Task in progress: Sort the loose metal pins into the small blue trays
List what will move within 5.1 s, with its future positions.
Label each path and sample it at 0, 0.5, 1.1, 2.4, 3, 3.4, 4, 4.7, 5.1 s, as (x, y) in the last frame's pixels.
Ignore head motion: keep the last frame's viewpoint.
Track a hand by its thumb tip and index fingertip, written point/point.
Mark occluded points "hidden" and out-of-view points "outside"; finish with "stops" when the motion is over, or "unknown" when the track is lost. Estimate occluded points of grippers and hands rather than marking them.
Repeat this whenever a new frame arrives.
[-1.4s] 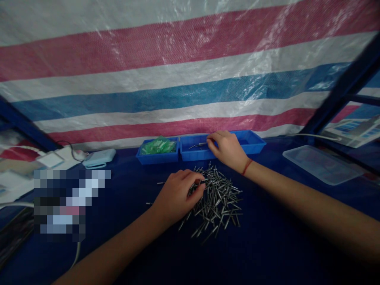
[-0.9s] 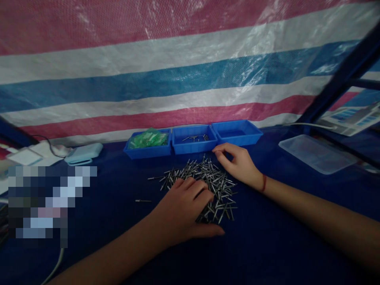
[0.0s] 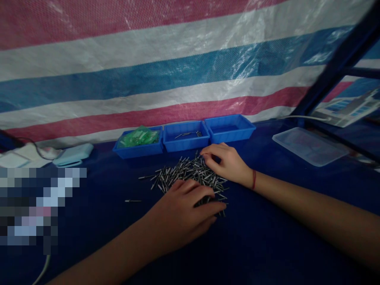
metal pin: hidden hidden hidden (192, 171) (191, 139) hidden hidden hidden hidden
left hand: (212, 216)/(225, 208) (218, 212)/(224, 210) (207, 195)/(213, 195) (191, 176)/(192, 174) (184, 171)/(181, 159) (180, 173)/(186, 172) (184, 181)/(185, 179) (186, 176)/(190, 176) (191, 172)/(193, 175)
right hand: (206, 156)/(201, 157) (206, 158)/(201, 160) (206, 157)/(202, 159) (196, 172)/(189, 170) (196, 142)/(191, 143) (201, 148)/(197, 148) (214, 152)/(211, 153) stops

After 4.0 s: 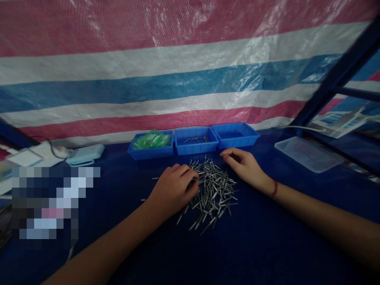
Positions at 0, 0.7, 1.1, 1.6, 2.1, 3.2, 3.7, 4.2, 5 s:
metal pin: hidden hidden hidden hidden hidden (218, 177) (216, 177) (210, 138) hidden
left hand: (198, 183)/(197, 180) (198, 177)/(201, 178) (203, 175)/(204, 178) (204, 172)/(203, 176) (207, 172)/(206, 173) (215, 182)/(218, 182) (211, 179)/(213, 179) (197, 168)/(197, 161) (199, 175)/(203, 173)
right hand: (224, 156)/(220, 157) (224, 157)/(219, 157) (224, 158)/(218, 158) (224, 159)/(218, 160) (223, 160)/(218, 162) (222, 179)/(218, 177) (219, 180)/(215, 180) (214, 141)/(211, 145) (221, 154)/(218, 159)

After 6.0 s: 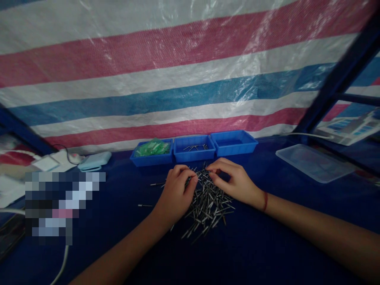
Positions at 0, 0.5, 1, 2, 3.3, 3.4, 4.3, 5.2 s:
left hand: (196, 178)/(198, 180) (203, 183)/(205, 180) (202, 180)/(202, 179) (182, 178)/(188, 183) (193, 191)/(195, 191) (192, 192)/(194, 192) (195, 190)/(194, 192) (197, 179)/(200, 182)
right hand: (211, 174)/(208, 174) (209, 181)/(205, 181) (208, 182)/(204, 183) (214, 164)/(211, 161) (213, 169)/(208, 166) (213, 169)/(207, 165) (213, 169)/(207, 165) (204, 182)/(203, 181)

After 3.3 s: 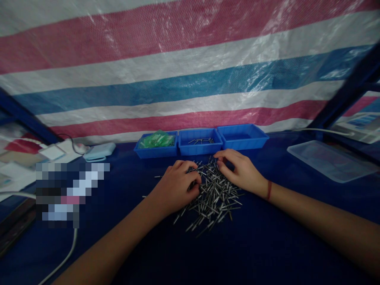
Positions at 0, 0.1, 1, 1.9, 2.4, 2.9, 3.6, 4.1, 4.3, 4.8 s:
metal pin: hidden hidden hidden (204, 172) (208, 172) (206, 158) hidden hidden hidden hidden
metal pin: hidden hidden hidden hidden hidden hidden hidden (199, 176) (207, 173) (209, 174)
left hand: (197, 185)/(200, 185) (197, 186)/(198, 186) (200, 184)/(199, 185) (203, 173)/(206, 176) (207, 176)/(210, 176) (202, 170)/(202, 165) (202, 190)/(200, 190) (198, 178)/(199, 179) (204, 174)/(206, 174) (208, 178)/(211, 177)
right hand: (220, 163)/(214, 159) (220, 163)/(213, 159) (219, 163)/(214, 159) (211, 176)/(210, 175) (213, 175)/(209, 175) (212, 160)/(209, 167) (221, 164)/(217, 166) (217, 171)/(214, 172) (211, 179)/(211, 176) (214, 175)/(207, 173)

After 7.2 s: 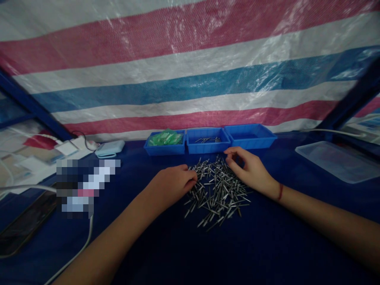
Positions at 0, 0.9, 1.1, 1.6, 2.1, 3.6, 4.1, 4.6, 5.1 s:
left hand: (194, 181)/(195, 185) (203, 180)/(203, 183) (207, 173)/(211, 174) (217, 177)/(219, 173) (217, 180)/(218, 176) (193, 159)/(191, 165) (206, 193)/(207, 197) (208, 196)/(213, 192) (211, 196)/(213, 192)
right hand: (228, 159)/(224, 154) (227, 162)/(222, 155) (227, 164)/(223, 158) (224, 177)/(222, 178) (222, 177)/(218, 176) (228, 154)/(225, 155) (231, 165)/(229, 170) stops

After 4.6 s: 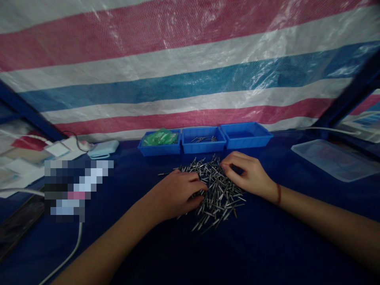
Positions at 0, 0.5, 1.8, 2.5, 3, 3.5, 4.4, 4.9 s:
metal pin: hidden hidden (218, 175) (218, 178) (216, 177) (213, 179) (196, 136) hidden
left hand: (202, 198)/(208, 193) (205, 198)/(208, 193) (214, 179)/(214, 176) (215, 182)/(215, 179) (214, 181)/(215, 178) (216, 183)/(217, 179) (194, 167)/(196, 160) (182, 167)/(187, 166)
right hand: (225, 167)/(222, 172) (224, 168)/(222, 172) (221, 178)/(218, 178) (221, 181)/(218, 178) (221, 179)/(216, 178) (216, 184)/(209, 186) (199, 133)/(198, 135) (233, 152)/(229, 152)

